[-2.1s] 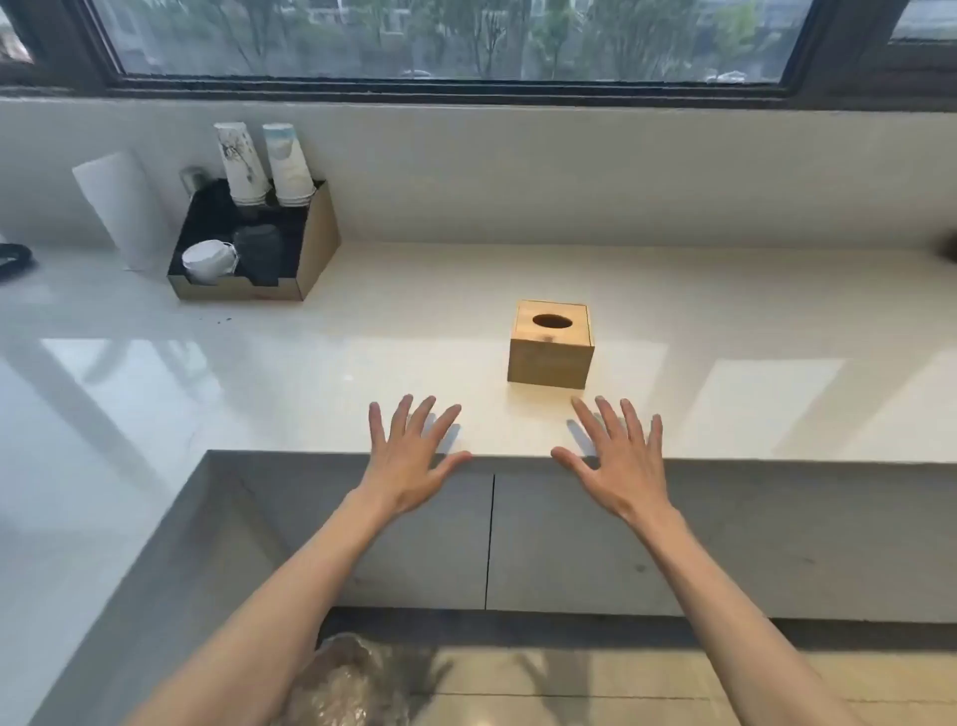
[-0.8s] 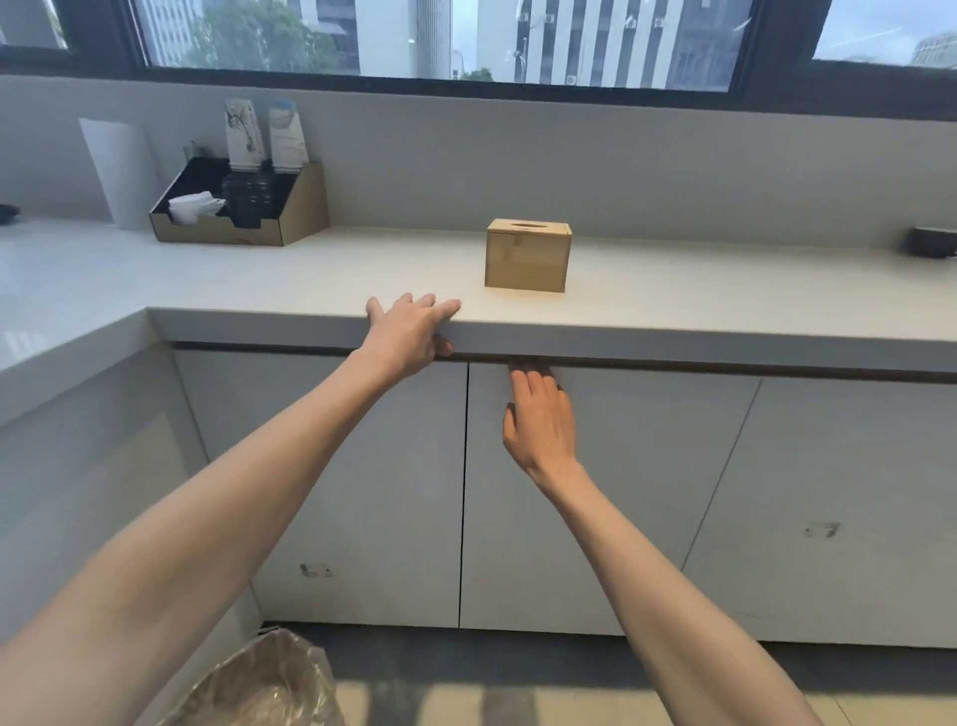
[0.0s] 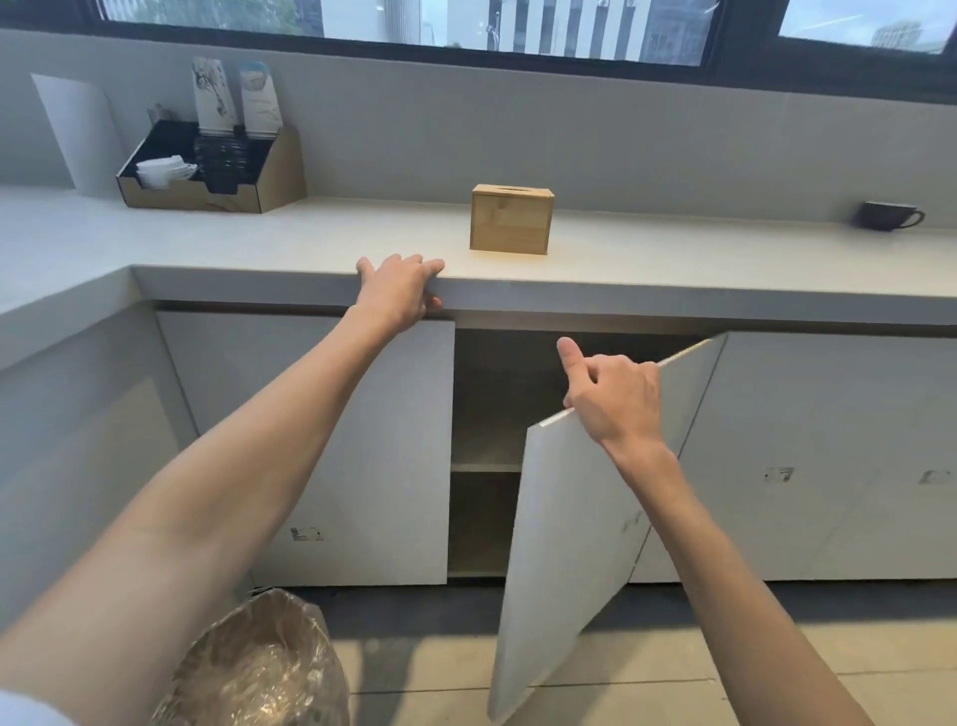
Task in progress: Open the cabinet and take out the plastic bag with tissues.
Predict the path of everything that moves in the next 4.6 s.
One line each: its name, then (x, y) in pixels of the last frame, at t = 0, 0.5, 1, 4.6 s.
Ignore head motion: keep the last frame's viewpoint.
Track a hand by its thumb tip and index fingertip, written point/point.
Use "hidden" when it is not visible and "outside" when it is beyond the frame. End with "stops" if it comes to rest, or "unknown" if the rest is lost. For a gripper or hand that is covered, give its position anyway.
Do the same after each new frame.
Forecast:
white cabinet door: (591, 516) (739, 586) (746, 587) (606, 522)
clear plastic bag: hidden (602, 387) (602, 387) (537, 309)
white tissue stack: hidden (604, 375) (604, 375) (549, 265)
left hand: (430, 297)/(435, 274) (471, 302)/(432, 279) (590, 311)/(592, 279) (548, 247)/(552, 273)
right hand: (566, 341)/(574, 406) (748, 476)/(770, 373) (730, 402)/(771, 384) (621, 436)/(594, 399)

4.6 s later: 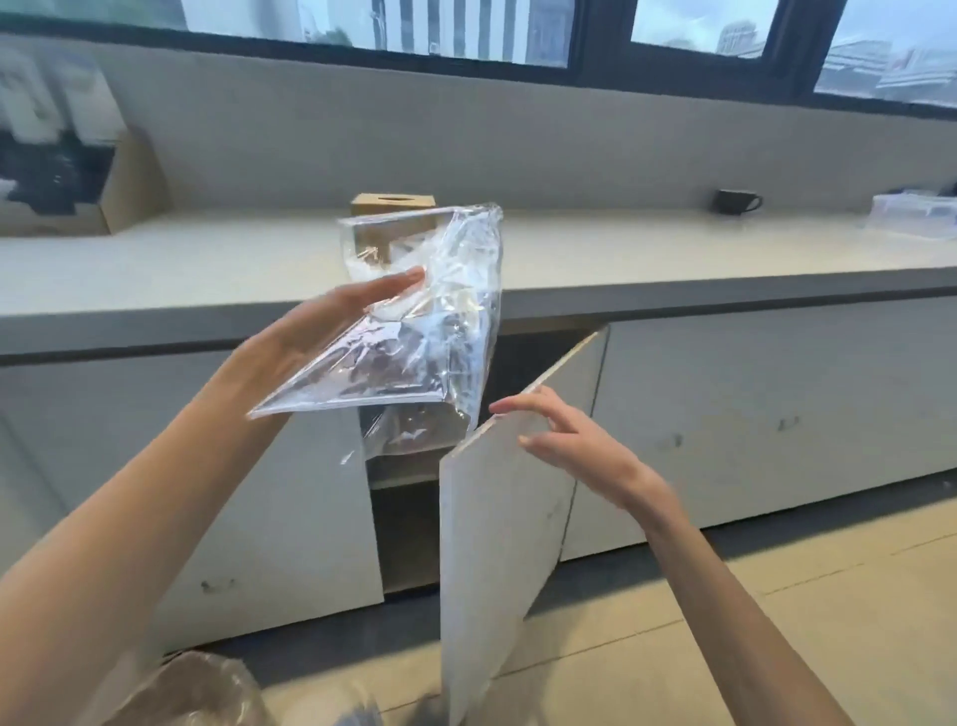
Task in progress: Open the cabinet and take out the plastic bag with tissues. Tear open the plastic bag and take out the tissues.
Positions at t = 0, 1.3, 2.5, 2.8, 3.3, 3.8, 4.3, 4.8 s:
white cabinet door: (513, 524) (456, 425) (511, 345) (511, 345) hidden hidden hidden hidden
clear plastic bag: (419, 329) (336, 216) outside outside outside outside outside outside
white tissue stack: (426, 284) (334, 179) outside outside outside outside outside outside
left hand: (420, 268)/(433, 290) (341, 165)/(342, 178) outside outside outside outside outside outside
right hand: (512, 445)/(485, 411) (406, 358)/(418, 301) outside outside outside/(594, 7) outside outside outside

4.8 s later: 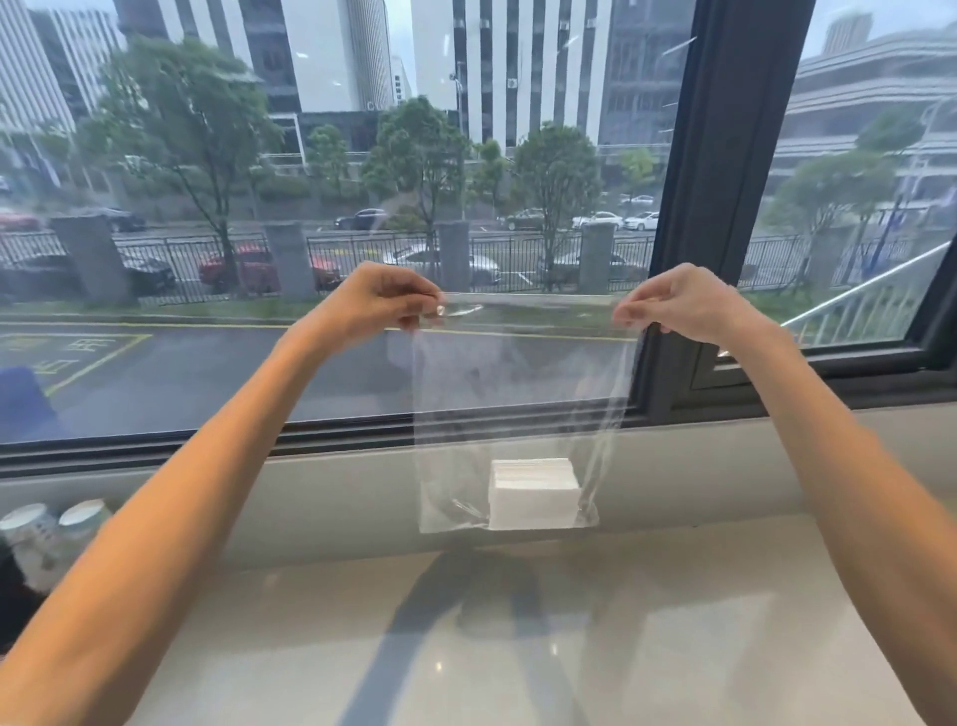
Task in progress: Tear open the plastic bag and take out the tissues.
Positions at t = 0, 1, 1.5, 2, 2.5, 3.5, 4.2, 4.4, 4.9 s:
clear plastic bag: (517, 412) (546, 533) (543, 695) (548, 681) (536, 642) (524, 633) (526, 616) (520, 614) (528, 606)
white tissue stack: (534, 494) (540, 599) outside outside (512, 702) (506, 691) (497, 680) (501, 677) (509, 669)
left hand: (431, 306)/(440, 304) (468, 466)/(474, 459) (520, 642)/(525, 645) (499, 642)/(513, 632) (496, 605)/(508, 615) (495, 580)/(506, 594) (482, 575)/(480, 539) (475, 560)/(489, 530) (482, 534)/(494, 531)
right hand: (609, 309)/(611, 315) (544, 455)/(519, 421) (568, 607)/(559, 585) (502, 631)/(504, 621) (505, 593)/(504, 593) (511, 592)/(523, 569) (562, 605)/(605, 554) (551, 585)/(558, 575) (564, 579)/(560, 577)

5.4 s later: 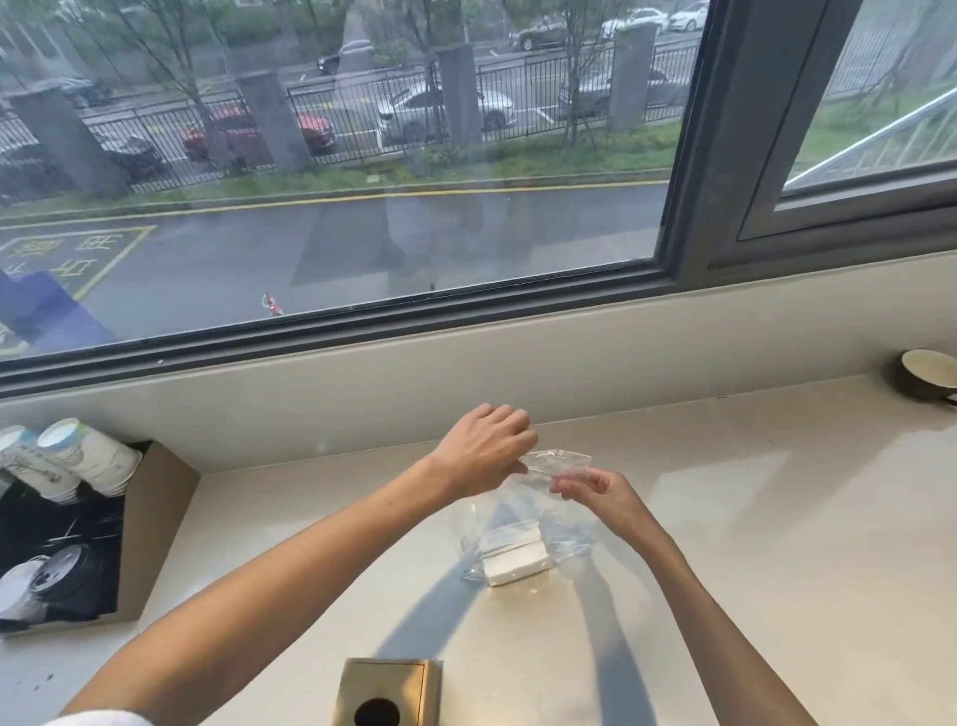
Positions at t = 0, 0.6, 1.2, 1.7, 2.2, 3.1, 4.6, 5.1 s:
clear plastic bag: (529, 516) (522, 521) (523, 501) (513, 486) (517, 493) (522, 517) (555, 500) (528, 445)
white tissue stack: (513, 552) (514, 551) (508, 545) (508, 545) (508, 545) (508, 545) (513, 531) (423, 438)
left hand: (522, 470)/(520, 447) (572, 452)/(560, 426) (478, 510)/(466, 441) (420, 468)/(422, 475) (439, 460)/(441, 466) (461, 480)/(464, 482) (455, 547)/(478, 553) (398, 424)/(407, 413)
right hand: (559, 485)/(553, 479) (561, 472)/(555, 481) (577, 457)/(568, 450) (597, 423)/(593, 428) (573, 424)/(555, 415) (535, 486)/(507, 497) (527, 542)/(526, 523) (475, 451)/(468, 437)

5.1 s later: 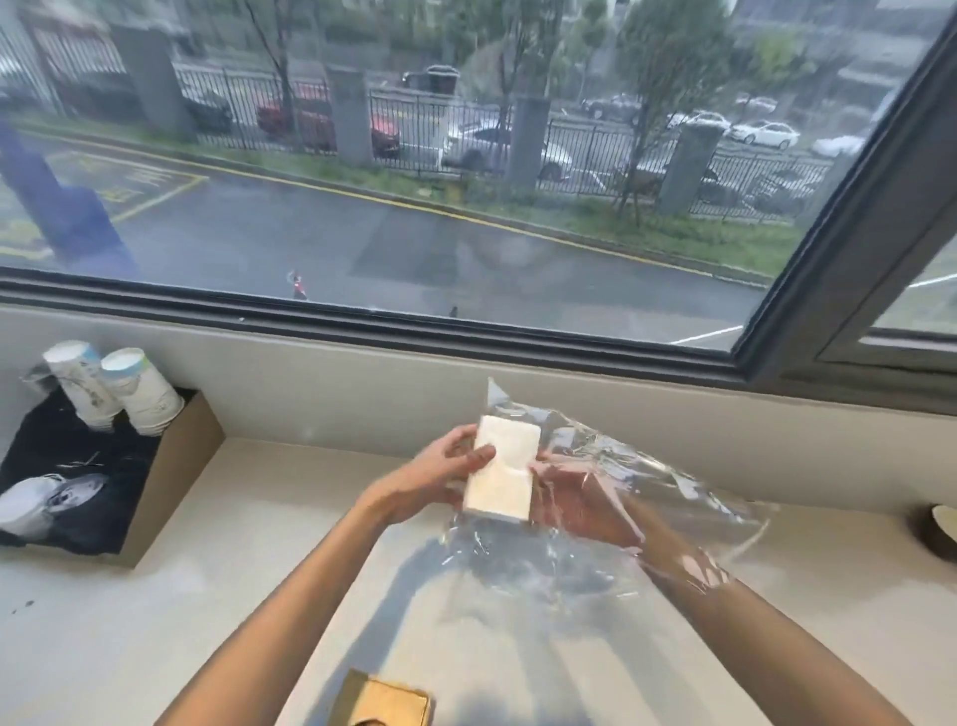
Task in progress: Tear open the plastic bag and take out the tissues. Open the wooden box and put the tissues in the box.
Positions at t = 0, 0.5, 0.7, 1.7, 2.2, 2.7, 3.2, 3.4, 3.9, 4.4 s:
clear plastic bag: (591, 501) (557, 243) (561, 217) (305, 394) (224, 660) (242, 689) (233, 691) stops
white tissue stack: (502, 469) (484, 86) (492, 10) (624, 382) outside outside outside stops
wooden tissue box with lid: (384, 704) (384, 704) (384, 704) (384, 704) (384, 704) (384, 704) outside (391, 681) (426, 574) (422, 572)
left hand: (496, 450)/(493, 439) (450, 25)/(472, 71) outside (140, 439)/(152, 441) outside outside outside (345, 685)/(359, 673) (386, 573)/(404, 563) (392, 583)/(412, 555)
right hand: (543, 493)/(531, 476) (528, 51)/(475, 91) outside/(463, 21) (622, 371)/(616, 359) outside outside outside/(419, 715) (412, 680)/(422, 650) (444, 567)/(453, 551) (439, 638)/(443, 601)

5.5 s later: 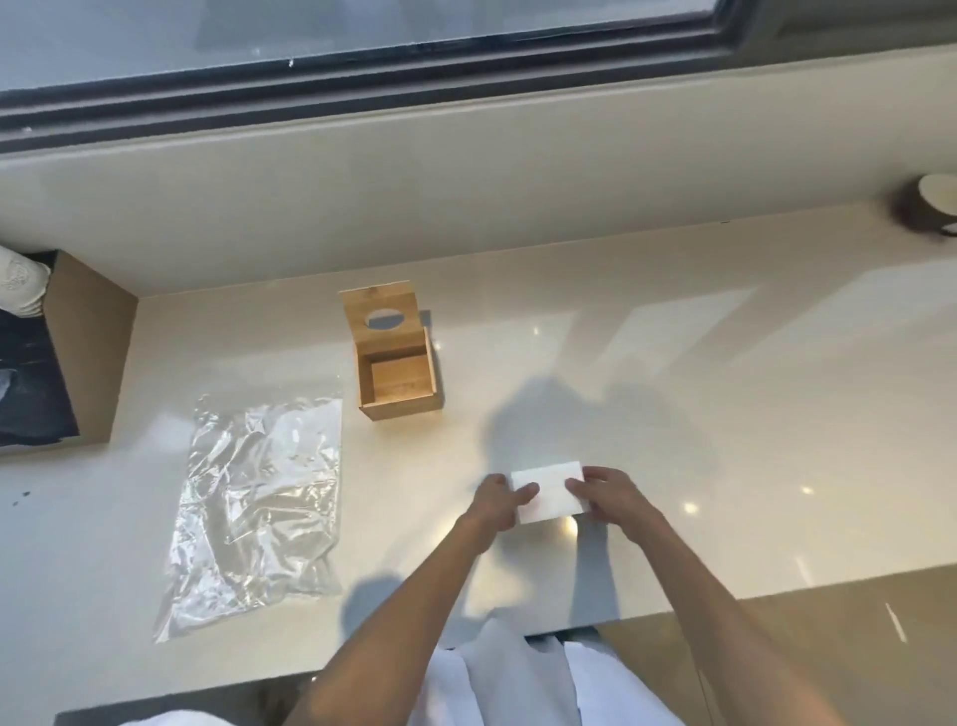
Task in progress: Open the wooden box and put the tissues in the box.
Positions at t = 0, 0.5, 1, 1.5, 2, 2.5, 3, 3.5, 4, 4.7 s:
white tissue stack: (547, 493) (577, 475) (588, 475) (589, 471) (583, 468) (561, 365) (568, 375) (549, 482) (499, 419) (379, 373)
left hand: (537, 490)/(516, 488) (562, 508)/(542, 464) (566, 508)/(563, 457) (588, 508)/(551, 448) (564, 500)/(551, 454) (543, 366)/(536, 366) (543, 394)/(533, 372) (529, 498)/(514, 461) (421, 445)/(428, 438) (355, 394)/(355, 357)
right hand: (566, 485)/(572, 483) (598, 491)/(597, 454) (607, 499)/(608, 445) (595, 508)/(597, 425) (604, 493)/(597, 434) (578, 347)/(578, 351) (590, 385)/(587, 360) (594, 499)/(572, 473) (519, 425)/(506, 403) (404, 368)/(391, 357)

